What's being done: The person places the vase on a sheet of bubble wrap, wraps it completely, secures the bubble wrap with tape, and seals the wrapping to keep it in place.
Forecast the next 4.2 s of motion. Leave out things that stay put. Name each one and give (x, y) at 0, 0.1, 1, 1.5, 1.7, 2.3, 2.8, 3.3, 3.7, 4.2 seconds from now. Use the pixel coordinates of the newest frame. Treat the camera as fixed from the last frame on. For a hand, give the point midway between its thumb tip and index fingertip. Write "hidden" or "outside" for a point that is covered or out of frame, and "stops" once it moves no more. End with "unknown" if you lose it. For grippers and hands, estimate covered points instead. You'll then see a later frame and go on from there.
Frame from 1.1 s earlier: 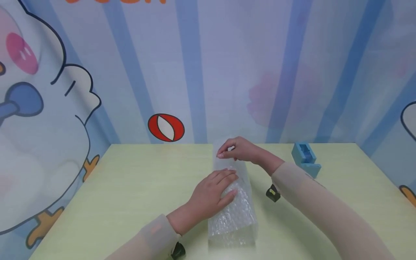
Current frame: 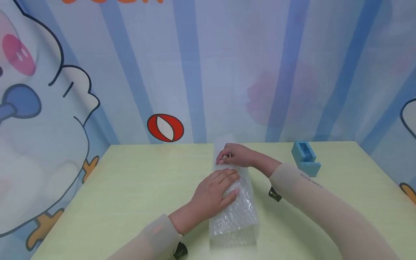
strip of clear tape: (221, 162) (221, 163) (230, 160) (233, 163) (232, 164) (230, 166) hidden hidden hidden hidden
left hand: (236, 179) (236, 179) (233, 180) (231, 180) (227, 180) (225, 180) (224, 180) (224, 180) (218, 173) (218, 174)
right hand: (218, 160) (218, 161) (234, 158) (241, 161) (239, 163) (236, 167) (235, 166) (235, 169) (236, 171) (235, 174)

